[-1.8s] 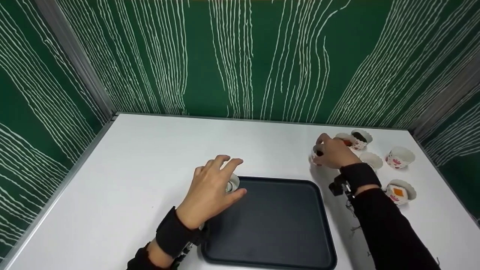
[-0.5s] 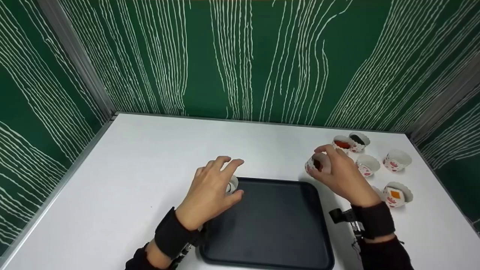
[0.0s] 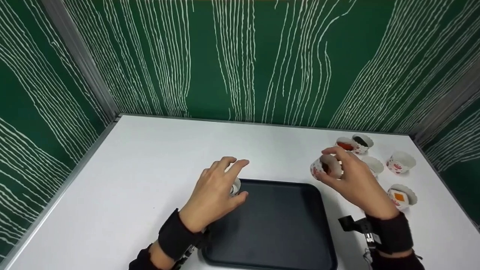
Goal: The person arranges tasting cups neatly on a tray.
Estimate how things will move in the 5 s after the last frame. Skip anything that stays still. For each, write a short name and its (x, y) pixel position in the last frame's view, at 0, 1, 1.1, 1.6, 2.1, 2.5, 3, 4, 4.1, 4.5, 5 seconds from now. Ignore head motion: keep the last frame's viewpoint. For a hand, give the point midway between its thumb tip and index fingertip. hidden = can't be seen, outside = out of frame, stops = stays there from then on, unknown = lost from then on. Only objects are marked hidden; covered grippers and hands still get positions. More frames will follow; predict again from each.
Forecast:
floral paper cup with orange and black sushi: (325, 168) (326, 166) (324, 167) (317, 168) (307, 172) (302, 174) (299, 176) (296, 177) (296, 176) (294, 174) (290, 174)
left hand: (257, 176) (274, 171) (277, 171) (295, 172) (298, 175) (297, 175) (299, 175) (294, 172) stops
right hand: (327, 162) (329, 161) (327, 161) (319, 162) (311, 167) (306, 169) (303, 171) (304, 174) (305, 173) (307, 171) (308, 169)

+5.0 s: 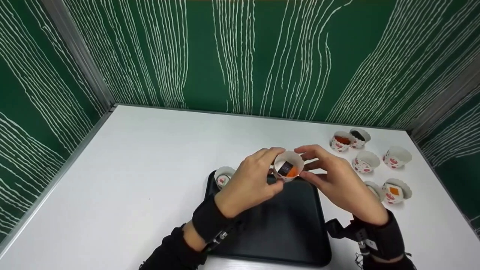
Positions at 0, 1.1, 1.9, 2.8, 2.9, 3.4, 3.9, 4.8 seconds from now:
floral paper cup with orange and black sushi: (288, 167) (280, 173) (276, 176) (272, 179) (270, 179) (263, 178) (260, 183) (260, 183)
left hand: (293, 164) (297, 169) (293, 173) (289, 177) (286, 177) (278, 178) (274, 184) (274, 185)
right hand: (306, 162) (303, 172) (298, 176) (308, 172) (311, 171) (316, 170) (318, 170) (319, 169)

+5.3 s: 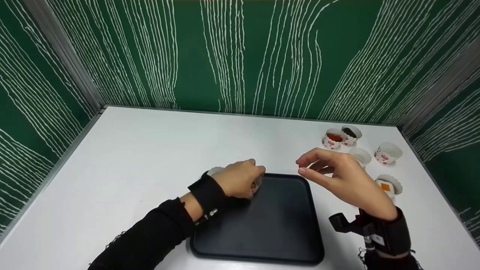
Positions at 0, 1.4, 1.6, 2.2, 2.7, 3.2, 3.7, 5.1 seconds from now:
left hand: (266, 183) (270, 181) (273, 177) (259, 157) (239, 148) (234, 145) stops
right hand: (308, 168) (308, 168) (308, 167) (310, 165) (312, 164) (329, 147) (343, 132) (335, 133)

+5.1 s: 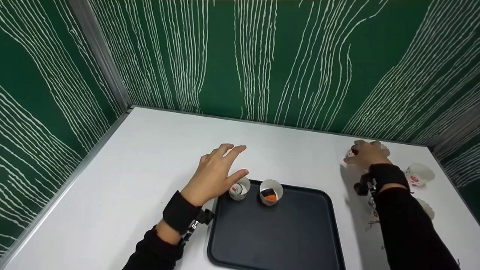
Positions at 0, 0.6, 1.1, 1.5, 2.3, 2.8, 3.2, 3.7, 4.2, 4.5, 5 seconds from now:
floral paper cup with red roe sushi: (355, 153) (355, 153) (352, 156) (348, 157) (345, 159) (343, 160) (342, 158) (346, 160) (350, 166) (350, 170) (348, 175)
left hand: (256, 158) (256, 158) (256, 158) (256, 159) (256, 160) (256, 159) (257, 160) (259, 162) (260, 163) (261, 164) (270, 169)
right hand: (361, 149) (360, 151) (356, 153) (353, 155) (350, 157) (347, 157) (346, 155) (348, 155) (350, 160) (351, 164) (345, 169)

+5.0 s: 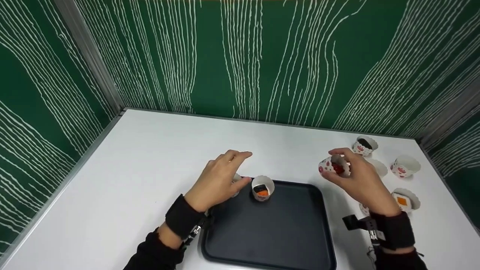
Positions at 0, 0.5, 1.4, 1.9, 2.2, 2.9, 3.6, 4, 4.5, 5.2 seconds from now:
floral paper cup with red roe sushi: (334, 167) (336, 166) (328, 168) (325, 168) (322, 168) (317, 170) (311, 172) stops
left hand: (260, 165) (281, 166) (310, 167) (317, 168) (318, 169) (318, 171) (319, 172) (318, 171) (316, 171) (313, 171)
right hand: (334, 162) (336, 161) (329, 163) (327, 163) (325, 163) (322, 165) (317, 168) (316, 168) (318, 168) (321, 170)

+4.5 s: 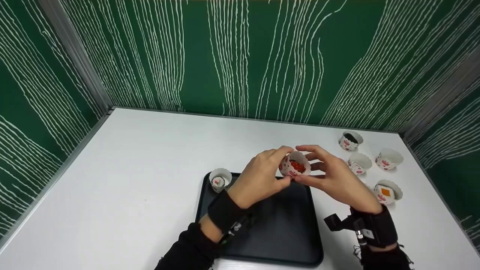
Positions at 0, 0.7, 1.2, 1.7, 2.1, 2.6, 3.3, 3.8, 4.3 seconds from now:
floral paper cup with red roe sushi: (295, 165) (294, 166) (293, 166) (291, 167) (290, 167) (288, 169) (285, 174) (286, 175) (289, 179)
left hand: (302, 164) (299, 164) (299, 164) (301, 164) (301, 165) (302, 166) (302, 172) (301, 174) (303, 178)
right hand: (304, 161) (307, 163) (309, 163) (308, 163) (311, 167) (310, 172) (307, 176) (308, 178) (317, 170)

